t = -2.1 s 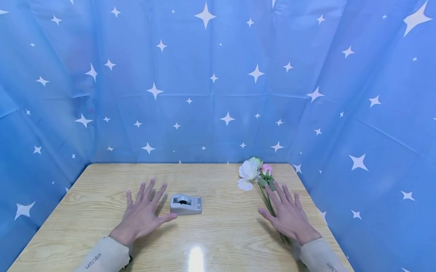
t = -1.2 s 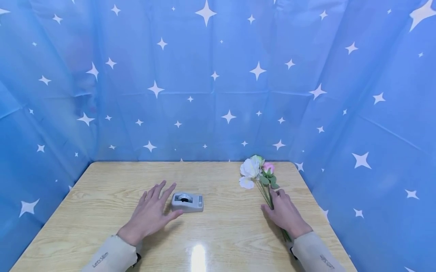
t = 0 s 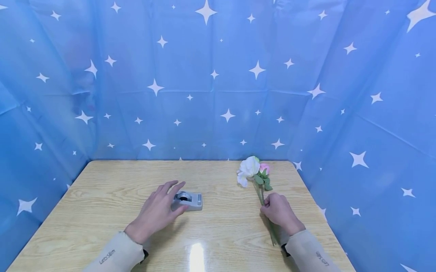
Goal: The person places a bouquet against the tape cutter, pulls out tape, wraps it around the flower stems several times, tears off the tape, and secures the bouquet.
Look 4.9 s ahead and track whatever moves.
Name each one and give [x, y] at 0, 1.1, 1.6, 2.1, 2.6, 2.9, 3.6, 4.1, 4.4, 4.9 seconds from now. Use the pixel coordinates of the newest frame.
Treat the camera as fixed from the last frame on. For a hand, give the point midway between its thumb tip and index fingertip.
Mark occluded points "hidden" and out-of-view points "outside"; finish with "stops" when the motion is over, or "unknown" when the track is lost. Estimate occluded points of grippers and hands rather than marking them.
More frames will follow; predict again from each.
bouquet of white, pink and green flowers: [258, 181] [226, 181] [210, 181] [206, 183] [207, 184] [204, 179] stops
left hand: [191, 194] [208, 197] [210, 199] [206, 199] [202, 200] [195, 197] [188, 198] stops
right hand: [274, 210] [236, 209] [220, 210] [213, 213] [213, 209] [214, 202] [203, 194] [200, 197] stops

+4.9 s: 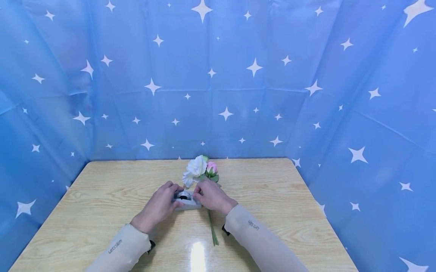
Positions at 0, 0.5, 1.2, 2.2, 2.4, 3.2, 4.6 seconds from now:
left hand: [188, 197] [188, 198] [188, 198] [188, 198] [188, 198] [188, 198] [200, 205]
right hand: [199, 197] [201, 196] [197, 192] [202, 193] [209, 190] [232, 185] [236, 186]

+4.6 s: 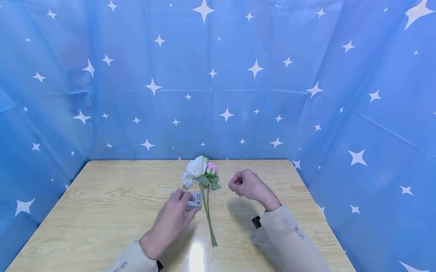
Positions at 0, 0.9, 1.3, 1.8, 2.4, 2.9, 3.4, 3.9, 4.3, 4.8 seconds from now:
bouquet of white, pink and green flowers: [204, 181] [212, 182] [216, 181] [225, 175] [233, 173] [233, 173] [231, 174] [229, 172] stops
left hand: [200, 205] [217, 221] [220, 218] [233, 210] [239, 209] stops

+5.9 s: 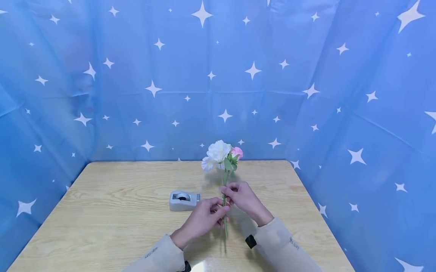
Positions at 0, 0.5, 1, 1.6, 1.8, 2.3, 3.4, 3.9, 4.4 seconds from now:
right hand: [228, 192] [228, 192] [226, 193] [225, 189] [226, 185] [224, 182] stops

